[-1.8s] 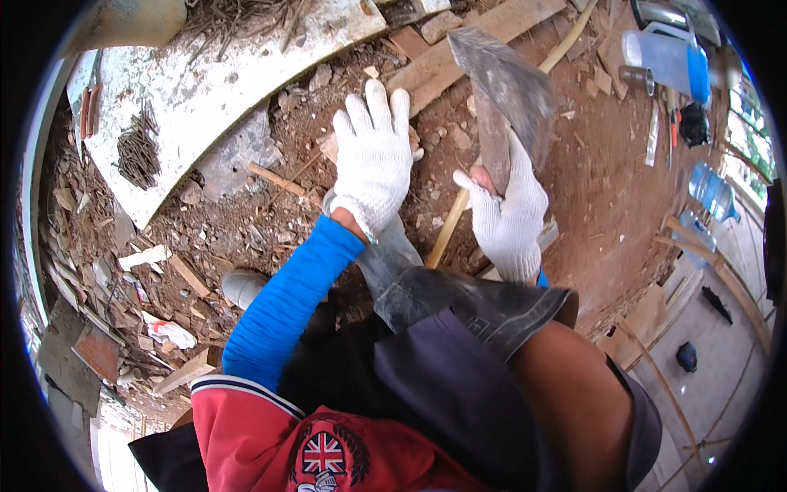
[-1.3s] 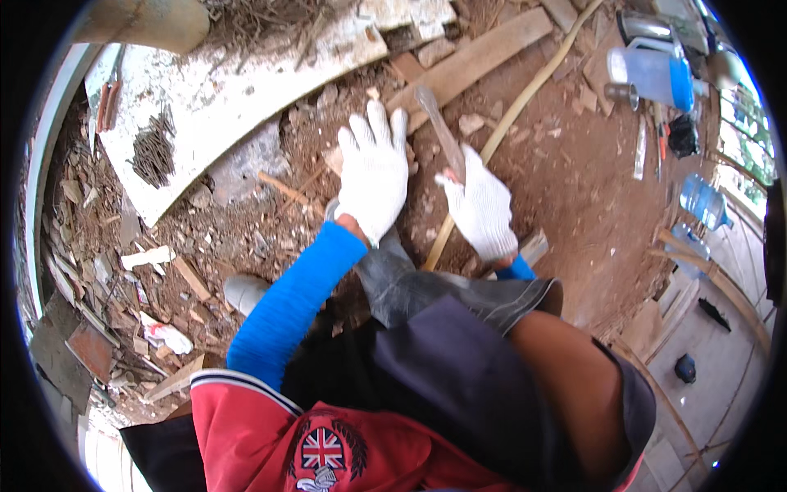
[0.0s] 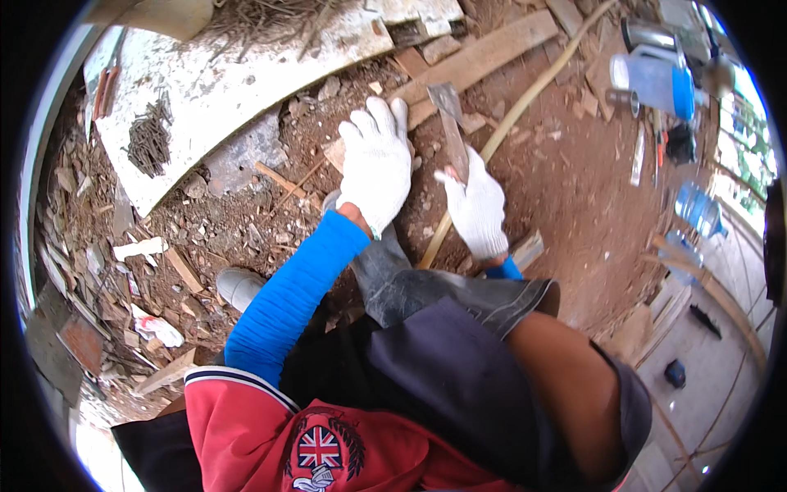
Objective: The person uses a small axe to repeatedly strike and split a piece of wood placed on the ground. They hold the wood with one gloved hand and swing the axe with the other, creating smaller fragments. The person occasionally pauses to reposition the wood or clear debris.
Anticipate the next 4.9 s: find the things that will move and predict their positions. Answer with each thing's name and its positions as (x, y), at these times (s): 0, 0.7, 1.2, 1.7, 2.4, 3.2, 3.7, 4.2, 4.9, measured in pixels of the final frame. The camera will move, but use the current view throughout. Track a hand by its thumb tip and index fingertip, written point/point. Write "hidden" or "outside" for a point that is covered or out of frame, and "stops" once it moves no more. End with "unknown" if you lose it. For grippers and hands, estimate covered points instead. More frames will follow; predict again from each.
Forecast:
small axe with wooden handle: (451, 132) (470, 133) (474, 139) (478, 132) (452, 139) (470, 139) (456, 133) (465, 126) (451, 132)
left hand: (411, 156)/(395, 99) (417, 161)/(403, 104) (417, 162)/(406, 111) (410, 158)/(401, 110) (418, 155)/(402, 110) (425, 156)/(401, 97) (423, 160)/(399, 97) (431, 162)/(399, 93) (413, 153)/(383, 100)
right hand: (447, 170)/(468, 146) (449, 180)/(471, 155) (452, 189)/(473, 168) (449, 184)/(476, 155) (440, 185)/(467, 162) (447, 184)/(469, 166) (443, 172)/(466, 147) (447, 171)/(475, 144) (438, 172)/(459, 149)

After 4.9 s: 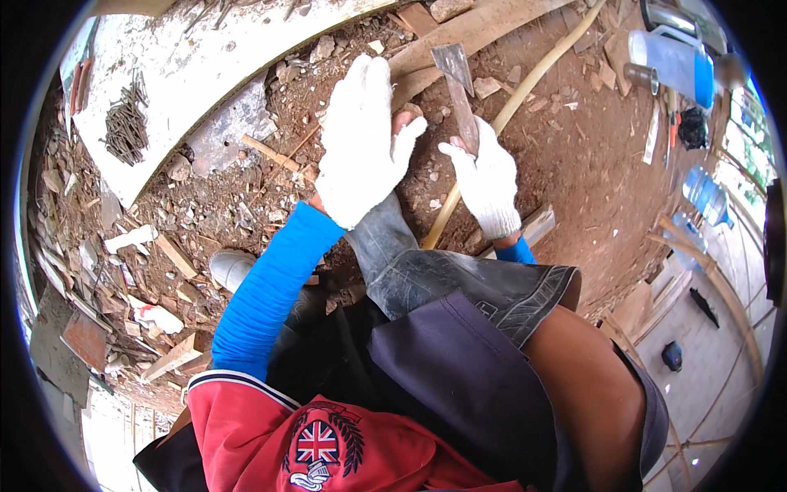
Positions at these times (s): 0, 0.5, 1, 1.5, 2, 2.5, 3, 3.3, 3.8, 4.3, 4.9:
small axe with wooden handle: (460, 100) (475, 93) (502, 97) (460, 94) (475, 100) (459, 93) (465, 101) (465, 99) (467, 113) (471, 101) (449, 92)
left hand: (419, 122)/(385, 63) (424, 122)/(414, 65) (427, 120)/(408, 59) (428, 121)/(410, 61) (438, 131)/(414, 64) (435, 126)/(408, 64) (434, 137)/(400, 71) (427, 137)/(397, 73) (416, 137)/(399, 78) (413, 135)/(400, 78) (411, 129)/(401, 74)
right hand: (446, 143)/(469, 118) (453, 141)/(481, 115) (458, 143)/(492, 111) (455, 137)/(488, 110) (465, 145)/(488, 117) (450, 138)/(474, 114) (452, 144)/(473, 120) (452, 143)/(475, 119) (446, 169)/(473, 131) (450, 160)/(475, 121) (443, 149)/(468, 117)

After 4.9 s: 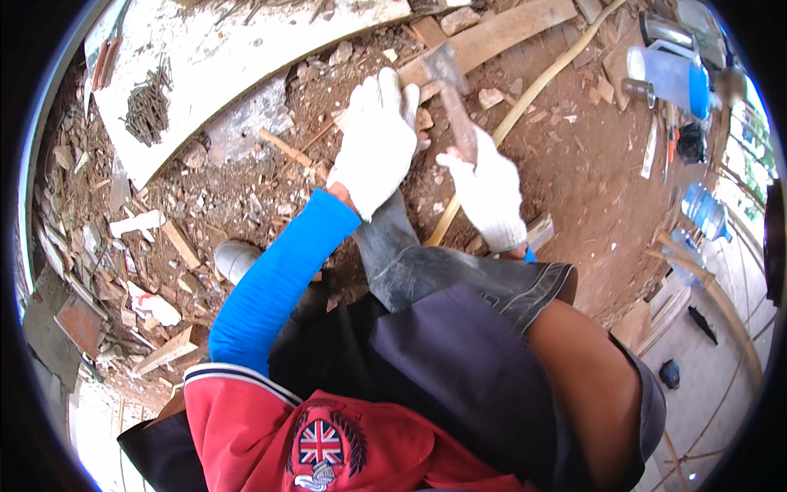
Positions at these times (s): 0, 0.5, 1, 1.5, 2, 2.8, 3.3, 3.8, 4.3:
small axe with wooden handle: (453, 102) (481, 110) (496, 112) (495, 108) (458, 109) (475, 128) (464, 130) (454, 132) (448, 126)
left hand: (416, 136)/(408, 83) (425, 142)/(408, 84) (429, 142)/(404, 81) (430, 139)/(400, 74) (430, 145)/(402, 78) (432, 79)/(416, 70) (669, 94)/(617, 45) (665, 350)/(633, 282) outside
right hand: (445, 155)/(469, 126) (455, 159)/(480, 137) (461, 167)/(490, 137) (459, 158)/(488, 125) (452, 150)/(480, 128) (451, 175)/(463, 163) (442, 184)/(446, 172) (434, 181)/(444, 173) (430, 181)/(445, 160)

